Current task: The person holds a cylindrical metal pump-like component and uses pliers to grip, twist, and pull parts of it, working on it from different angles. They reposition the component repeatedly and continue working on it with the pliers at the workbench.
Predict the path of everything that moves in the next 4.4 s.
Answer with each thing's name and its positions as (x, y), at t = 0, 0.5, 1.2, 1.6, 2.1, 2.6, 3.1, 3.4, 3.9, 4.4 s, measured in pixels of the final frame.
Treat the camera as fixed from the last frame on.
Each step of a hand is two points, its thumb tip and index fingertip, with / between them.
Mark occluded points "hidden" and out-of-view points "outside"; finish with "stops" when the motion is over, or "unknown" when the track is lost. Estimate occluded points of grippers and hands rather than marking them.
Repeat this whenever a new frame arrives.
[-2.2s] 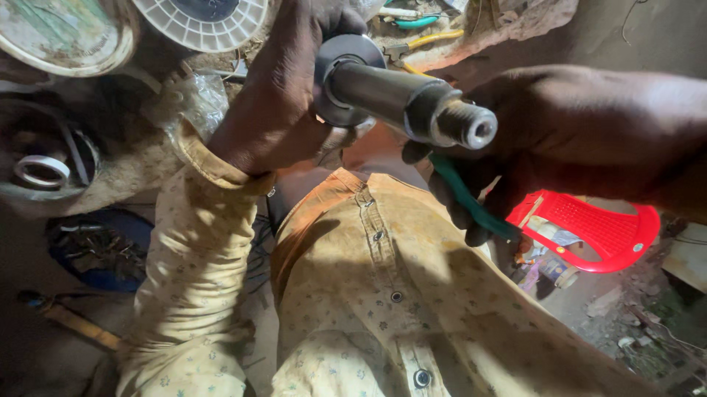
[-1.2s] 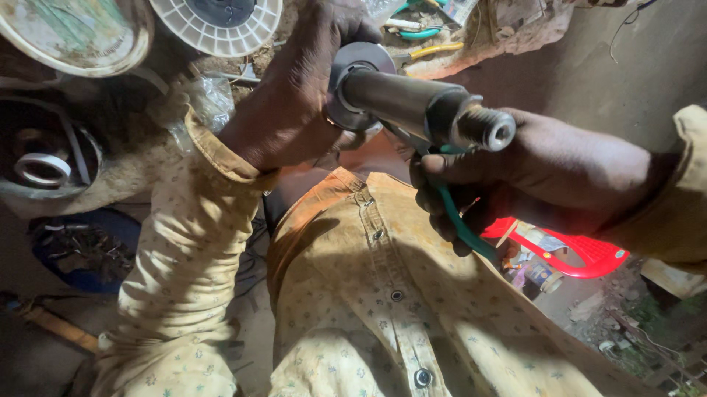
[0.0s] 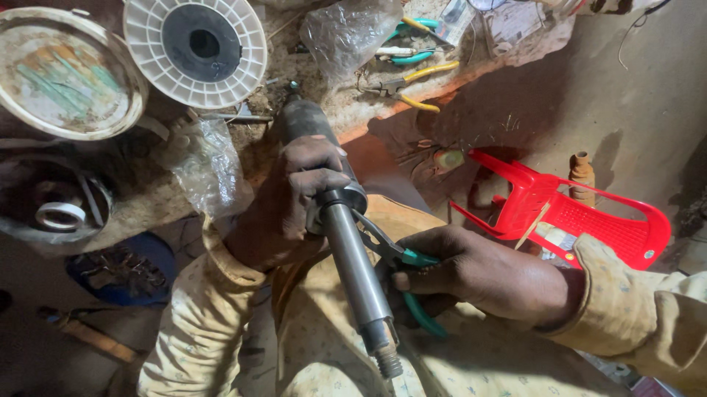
cylindrical metal rotor with threaded shaft: (338, 215) (329, 214) (318, 227) (328, 219) (329, 161) (340, 161) (355, 166) (359, 176) (360, 174) (352, 177)
green-handled pliers: (403, 260) (396, 264) (383, 277) (398, 262) (398, 206) (418, 191) (439, 195) (442, 205) (443, 203) (433, 201)
left hand: (348, 214)/(338, 175) (346, 215)/(335, 177) (335, 222)/(316, 186) (349, 214)/(320, 184) (340, 171)/(321, 134) (357, 166)/(326, 128) (371, 175)/(332, 137) (377, 173)/(340, 140) (369, 163)/(338, 129) (362, 171)/(333, 138)
right hand: (391, 276)/(381, 282) (378, 278)/(371, 293) (366, 289)/(360, 301) (385, 283)/(393, 295) (381, 202)/(373, 210) (396, 186)/(397, 200) (417, 195)/(425, 216) (440, 218)/(456, 238) (440, 221)/(449, 235) (429, 218)/(444, 235)

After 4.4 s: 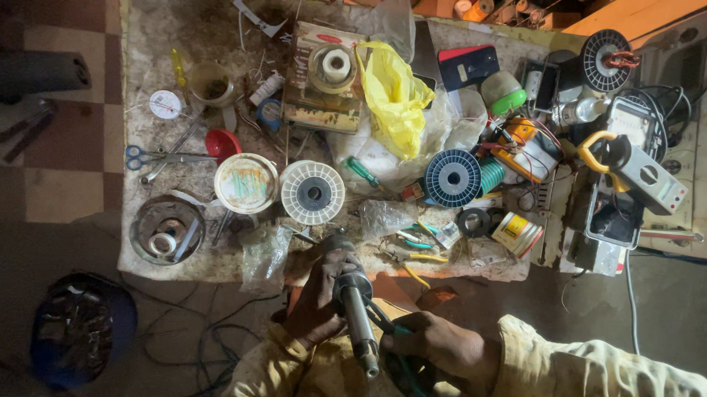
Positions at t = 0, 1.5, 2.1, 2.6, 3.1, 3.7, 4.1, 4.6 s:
green-handled pliers: (393, 331) (390, 345) (390, 336) (386, 336) (386, 337) (383, 340) (383, 343) (377, 343)
left hand: (358, 297)/(351, 268) (357, 307)/(350, 278) (360, 310)/(348, 272) (363, 315)/(347, 270) (364, 319)/(347, 272) (364, 318)/(349, 276) (361, 322)/(349, 278) (354, 307)/(341, 275)
right hand: (387, 340)/(394, 360) (385, 357)/(388, 378) (392, 353)/(380, 366) (387, 354)/(378, 367) (388, 360)/(377, 369) (379, 354)/(379, 375) (375, 351)/(383, 378) (369, 350)/(374, 369)

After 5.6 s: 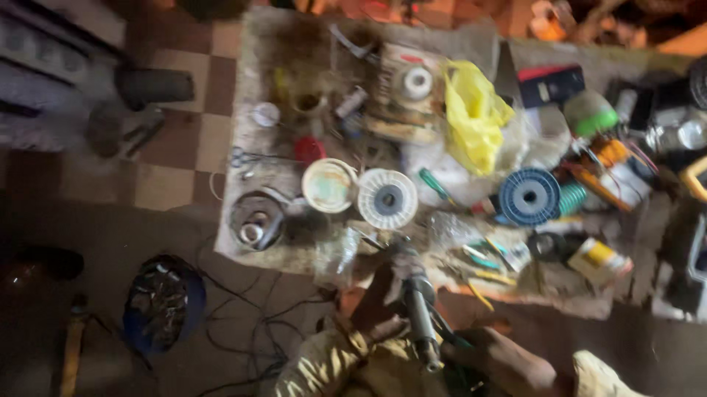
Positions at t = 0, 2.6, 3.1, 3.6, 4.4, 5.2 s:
cylindrical metal rotor with threaded shaft: (415, 298) (409, 307) (406, 309) (413, 308) (408, 298) (413, 290)
left hand: (417, 287)/(422, 265) (415, 305)/(391, 258) (409, 326)/(406, 284) (421, 312)/(413, 280) (419, 299)/(411, 261) (416, 283)/(417, 260)

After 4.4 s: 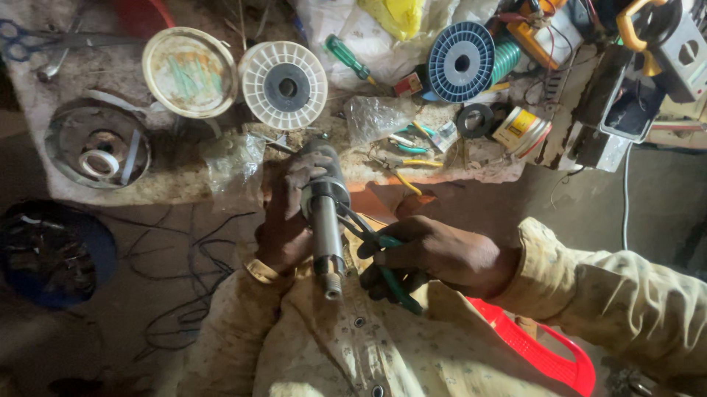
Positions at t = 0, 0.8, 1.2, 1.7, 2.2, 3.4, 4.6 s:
cylindrical metal rotor with threaded shaft: (324, 206) (328, 196) (343, 188) (352, 187) (352, 187) (343, 204) (325, 213)
green-handled pliers: (378, 243) (389, 240) (399, 243) (375, 250) hidden (399, 244) (385, 232)
left hand: (337, 205)/(321, 159) (330, 186)/(328, 157) (356, 192)/(345, 154) (363, 195)/(347, 152) (371, 203)/(354, 164) (356, 199)/(344, 164) (341, 215)/(333, 179)
right hand: (390, 255)/(369, 260) (402, 256)/(384, 270) (410, 270)/(384, 259) (407, 253)/(382, 240) (412, 247)/(398, 219) (402, 262)/(391, 262) (383, 247)/(375, 249)

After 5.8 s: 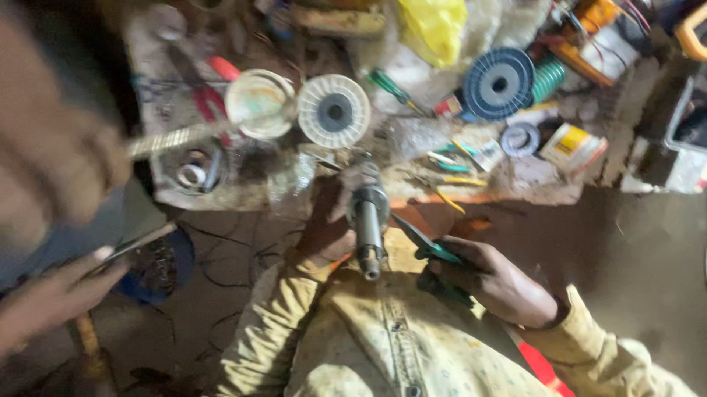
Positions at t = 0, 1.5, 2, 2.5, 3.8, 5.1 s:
cylindrical metal rotor with threaded shaft: (367, 210) (361, 213) (362, 193) (373, 203) (361, 216) (363, 219)
green-handled pliers: (431, 250) (409, 211) (407, 215) (428, 187) (414, 155) (450, 223)
left hand: (379, 222)/(372, 185) (377, 219)/(358, 183) (245, 243)/(228, 261) (208, 287)/(218, 284) (378, 224)/(360, 191) (374, 215)/(370, 183)
right hand: (436, 269)/(427, 267) (429, 242)/(404, 206) (430, 243)/(407, 211) (398, 219)/(402, 180) (380, 179)/(374, 163) (434, 236)/(426, 223)

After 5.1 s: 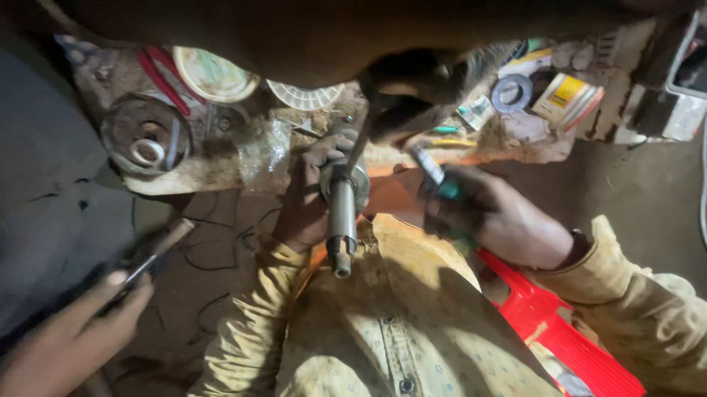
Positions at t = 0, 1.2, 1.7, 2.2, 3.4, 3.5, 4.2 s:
cylindrical metal rotor with threaded shaft: (344, 190) (350, 202) (347, 194) (340, 205) (350, 192) (351, 191) (355, 190)
green-handled pliers: (445, 187) (396, 233) (393, 229) stops
left hand: (356, 185)/(348, 147) (366, 218)/(349, 170) (365, 215)/(345, 165) (367, 219)/(343, 160) (379, 209)/(345, 150) (379, 205)/(345, 149) (382, 204)/(351, 151)
right hand: (428, 204)/(417, 190) (399, 251)/(401, 237) (393, 246)/(396, 253) (393, 238)/(391, 240) (403, 245)/(395, 232) (403, 250)/(396, 237) (398, 246)/(396, 238)

